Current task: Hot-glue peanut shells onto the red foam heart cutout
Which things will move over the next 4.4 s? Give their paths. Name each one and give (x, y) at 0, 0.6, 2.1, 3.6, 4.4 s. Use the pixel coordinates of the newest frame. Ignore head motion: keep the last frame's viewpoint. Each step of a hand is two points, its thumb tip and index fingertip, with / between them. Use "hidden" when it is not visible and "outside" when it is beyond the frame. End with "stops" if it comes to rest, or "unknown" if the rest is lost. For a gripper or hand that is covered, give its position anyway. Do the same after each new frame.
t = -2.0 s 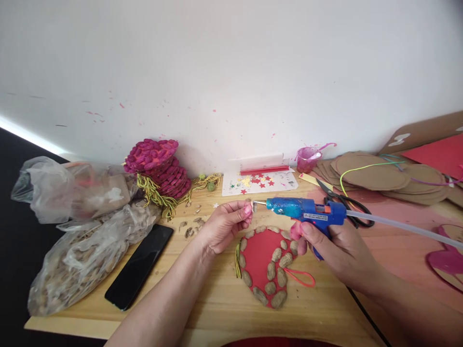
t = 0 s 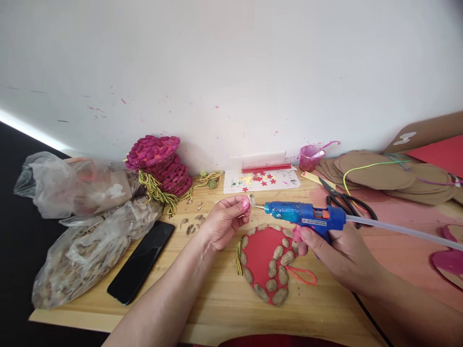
blue hot glue gun: (311, 216) (312, 215) (300, 202) stops
left hand: (252, 202)/(248, 204) (251, 202)/(247, 205) (272, 232)/(280, 235) (270, 235)/(275, 235) (273, 233)/(279, 232)
right hand: (298, 229)/(299, 242) (299, 227)/(300, 241) (290, 207)/(293, 222) stops

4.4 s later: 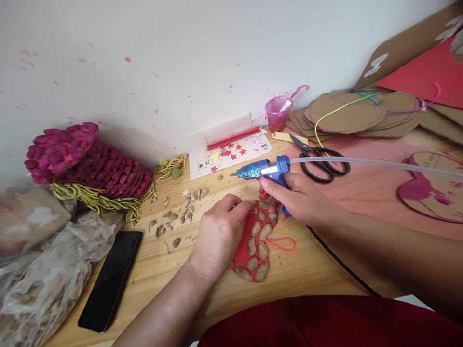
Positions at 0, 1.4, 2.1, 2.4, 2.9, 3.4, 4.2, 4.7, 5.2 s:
left hand: (247, 211)/(254, 206) (245, 225)/(257, 217) (254, 232)/(254, 226) (254, 231)/(255, 226) (254, 231)/(254, 226) (213, 200)/(219, 197) (208, 195)/(212, 191) (212, 195)/(216, 194) (202, 189)/(206, 185)

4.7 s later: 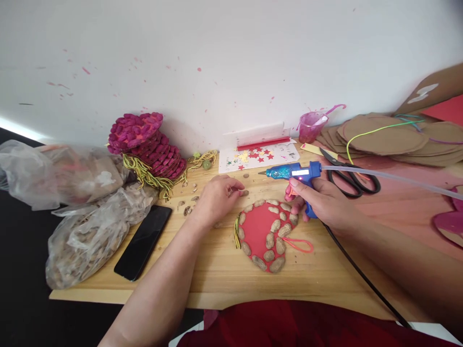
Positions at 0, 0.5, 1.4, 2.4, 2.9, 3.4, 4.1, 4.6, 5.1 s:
blue hot glue gun: (298, 173) (298, 173) (300, 172) (299, 173) (313, 170) (310, 178) stops
peanut shell: (244, 193) (244, 193) (244, 193) (246, 194) (245, 178) (246, 178) stops
left hand: (239, 189)/(242, 189) (231, 182)/(235, 179) (235, 183)/(239, 185) (241, 192)/(245, 195) (247, 180)/(243, 182) (248, 180)/(245, 185) stops
right hand: (286, 180)/(288, 193) (286, 180)/(289, 194) (288, 180)/(290, 194) (288, 179)/(291, 196) (299, 180)/(295, 193) (296, 191)/(300, 214) stops

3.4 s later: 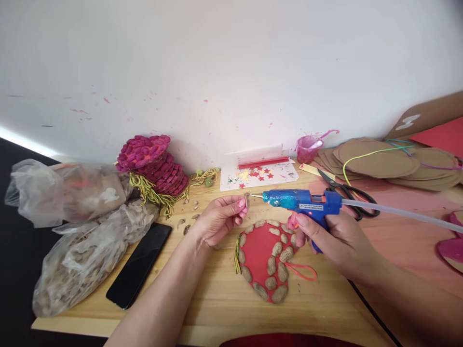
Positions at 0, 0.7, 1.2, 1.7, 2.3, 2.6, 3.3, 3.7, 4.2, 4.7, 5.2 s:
blue hot glue gun: (308, 203) (305, 206) (306, 204) (307, 203) (307, 203) (306, 202) (304, 205) (302, 210) stops
right hand: (295, 216)/(300, 240) (293, 218)/(303, 239) (293, 217)/(302, 238) (293, 217)/(302, 236) (295, 217)/(303, 236) (293, 216)/(301, 234) (292, 218)/(302, 237) (290, 225)/(297, 240) stops

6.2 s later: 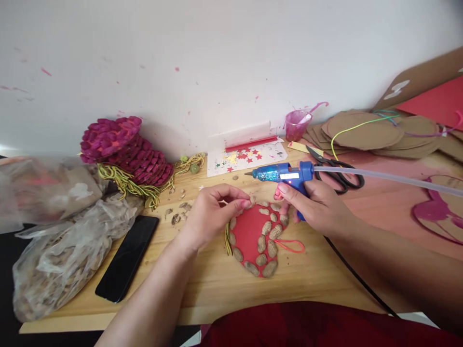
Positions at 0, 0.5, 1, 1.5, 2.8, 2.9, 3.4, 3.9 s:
blue hot glue gun: (287, 175) (283, 179) (282, 180) (282, 180) (282, 181) (282, 181) (286, 189) (286, 192)
peanut shell: (248, 203) (254, 211) stops
left hand: (250, 202)/(248, 201) (247, 212)/(253, 216) (247, 213)/(250, 215) stops
right hand: (276, 188)/(281, 202) (273, 189)/(277, 203) (273, 190)/(278, 206) (272, 189)/(277, 205) (273, 191)/(280, 208) (274, 190)/(283, 208) (284, 201)/(311, 215) (286, 202)/(303, 216)

